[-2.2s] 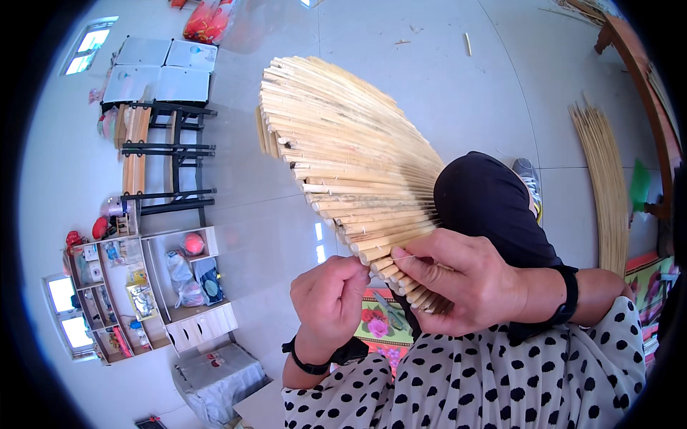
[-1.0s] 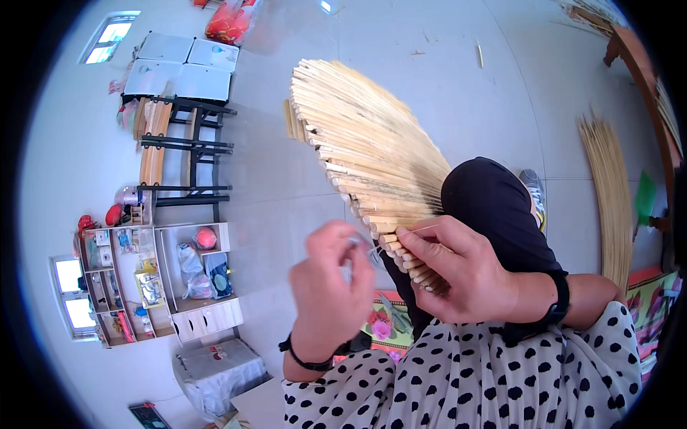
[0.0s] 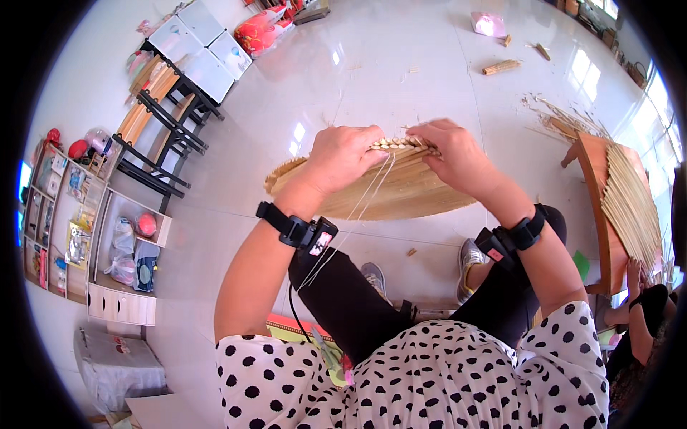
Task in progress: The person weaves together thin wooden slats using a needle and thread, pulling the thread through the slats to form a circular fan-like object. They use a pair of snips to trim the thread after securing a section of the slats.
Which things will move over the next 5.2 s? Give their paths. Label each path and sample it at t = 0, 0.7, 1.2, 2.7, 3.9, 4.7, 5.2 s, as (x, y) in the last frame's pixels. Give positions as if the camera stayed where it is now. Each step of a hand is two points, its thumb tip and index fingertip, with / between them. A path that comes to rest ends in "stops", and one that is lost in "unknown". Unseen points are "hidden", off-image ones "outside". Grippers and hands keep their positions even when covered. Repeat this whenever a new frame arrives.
woven wooden slat fan: (381, 182) (416, 124) (427, 175) (420, 197) (429, 179) (427, 187) (423, 182)
needle with white thread: (360, 204) (353, 252) (348, 289) (462, 300) hidden (433, 220) (433, 220)
dark red-handled pliers: hidden hidden hidden hidden (357, 353) (337, 320) (406, 245)
left hand: (385, 153)/(373, 145) (389, 146)/(377, 144) (437, 254)/(441, 212) (452, 349)/(454, 341) (351, 359)/(346, 354) (339, 322)/(340, 321) (406, 270)/(400, 266)
right hand: (430, 151)/(416, 130) (401, 150)/(406, 133) (444, 215)/(451, 192) (436, 194)/(451, 195) (484, 168)/(489, 159) (466, 220)/(470, 205) (462, 224)/(470, 206)

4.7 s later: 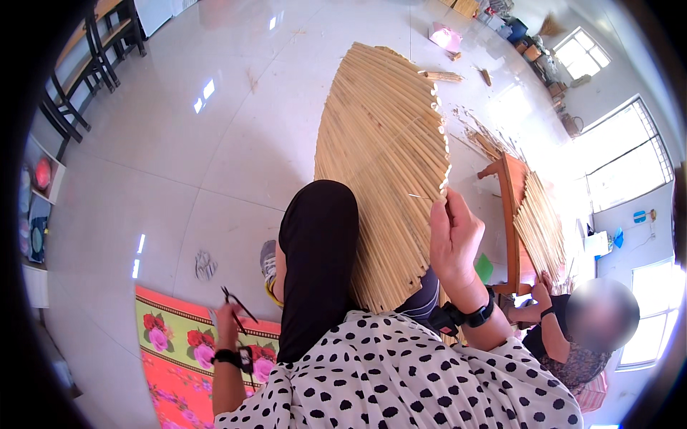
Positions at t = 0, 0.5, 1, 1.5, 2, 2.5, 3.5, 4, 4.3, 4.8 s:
woven wooden slat fan: (386, 161) (381, 156) (382, 149) (383, 147) (375, 162) (376, 160) (376, 160) (376, 160) (377, 168) (372, 173)
needle with white thread: (414, 196) (414, 196) (414, 196) (419, 203) (347, 196) (370, 237) (434, 261) (397, 213) (419, 195) (451, 193)
dark red-handled pliers: (234, 306) (359, 223) (404, 221) (408, 224) (326, 223) (336, 260) hidden hidden hidden hidden
left hand: (237, 309)/(237, 306) (358, 253)/(351, 248) (400, 247)/(396, 238) (411, 251)/(407, 237) (339, 251)/(319, 261) (330, 282)/(317, 276) (378, 286)/(382, 249) (350, 197)/(356, 195) (390, 208)/(388, 195) (390, 201)/(387, 199)
right hand: (435, 204)/(438, 189) (430, 207)/(437, 191) (430, 208)/(437, 190) (430, 207)/(439, 190) (439, 195)/(442, 186) (394, 243)/(396, 236) (408, 273)/(411, 267) (444, 217)/(441, 205) (422, 230)/(416, 228) (462, 190)/(459, 200)

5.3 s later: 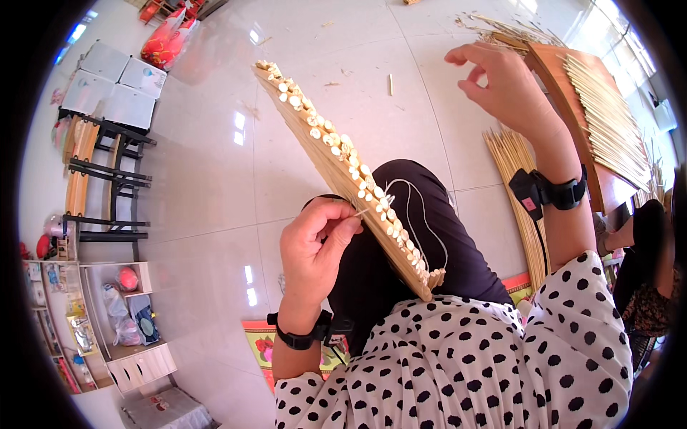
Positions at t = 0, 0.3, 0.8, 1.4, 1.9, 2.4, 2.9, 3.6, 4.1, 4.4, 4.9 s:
woven wooden slat fan: (343, 172) (343, 172) (343, 172) (347, 174) (336, 162) (334, 155) (339, 154) (334, 153) (338, 161) (337, 164) (334, 157)
needle with white thread: (363, 212) (361, 206) (359, 195) (362, 210) (361, 217) (369, 208) (283, 232) (383, 200) (310, 242) (298, 240) (376, 219)
left hand: (355, 216)/(352, 214) (357, 214)/(356, 211) (351, 205)/(351, 201) (356, 216)/(355, 213) (348, 222)/(359, 220) (354, 212)/(363, 215) (228, 230)/(230, 220) (383, 209)/(371, 202) (188, 287)/(189, 285) (227, 270)/(210, 265) (370, 226)/(370, 228)
right hand: (460, 84)/(451, 63) (452, 266)/(434, 246) (563, 261)/(560, 250) (394, 204)/(384, 205) (396, 185)/(394, 197) (410, 216)/(415, 187) (422, 206)/(429, 191) (410, 217)/(418, 198) (394, 223)/(406, 204) (400, 222)/(409, 198) (402, 219)/(410, 188)

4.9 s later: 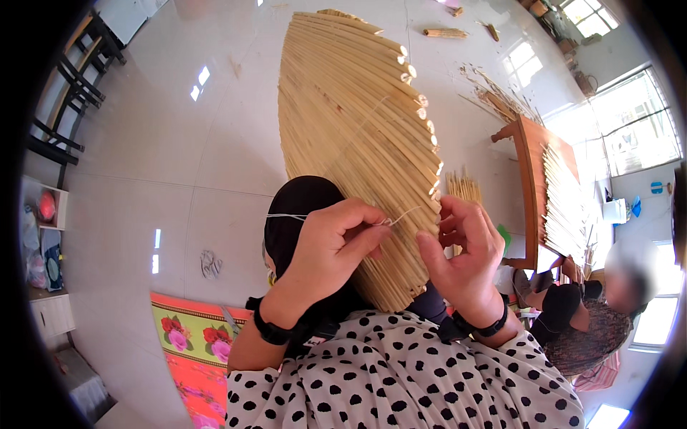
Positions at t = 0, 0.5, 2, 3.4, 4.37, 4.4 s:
woven wooden slat fan: (360, 145) (352, 138) (350, 128) (350, 151) (340, 132) (339, 131)
needle with white thread: (390, 222) (421, 211) (412, 188) (426, 125) (396, 130) (395, 129)
left hand: (382, 227)/(379, 229) (410, 185)/(406, 211) (403, 170)/(403, 191) (421, 149)/(420, 174) (397, 154)/(400, 175) (396, 156)/(400, 176)
right hand: (418, 230)/(440, 203) (436, 215)/(446, 211) (425, 214)/(441, 223) (438, 228)/(459, 243) (428, 185)/(441, 176) (430, 184)/(442, 176)

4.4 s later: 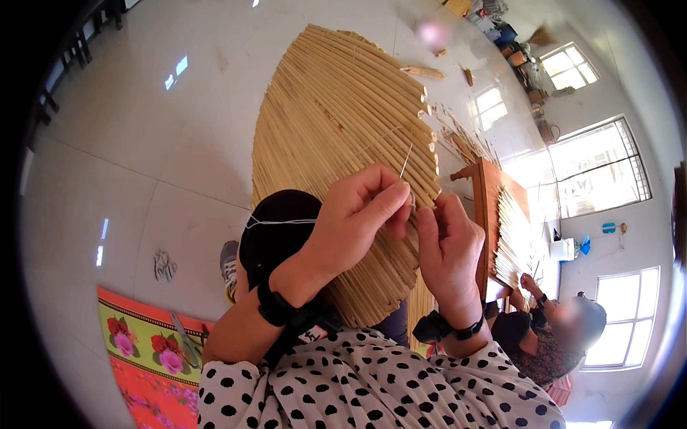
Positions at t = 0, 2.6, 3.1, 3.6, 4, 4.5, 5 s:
woven wooden slat fan: (343, 152) (363, 182) (365, 185) (357, 172) (355, 165) stops
needle with white thread: (406, 162) hidden hidden hidden (399, 226) stops

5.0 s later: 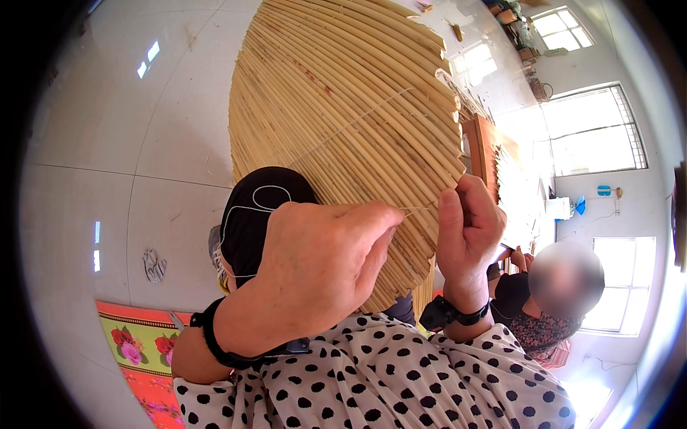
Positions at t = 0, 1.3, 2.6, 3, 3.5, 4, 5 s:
woven wooden slat fan: (347, 135) (321, 123) (294, 163) (285, 163) (281, 165) (270, 160) (287, 165)
needle with white thread: (409, 213) (349, 264) (258, 313) (272, 313) (261, 319) hidden hidden
left hand: (377, 229)/(390, 217) (319, 280)/(332, 268) (244, 334)/(248, 317) (259, 327)/(264, 318) (262, 318)/(254, 321) (272, 306)/(253, 286) (305, 302)/(247, 218)
right hand: (442, 189)/(444, 183) (373, 241)/(389, 216) (340, 307)/(341, 274) (338, 308)/(333, 280) (338, 317)/(327, 285) (349, 322)/(338, 272) (346, 332)/(337, 282)

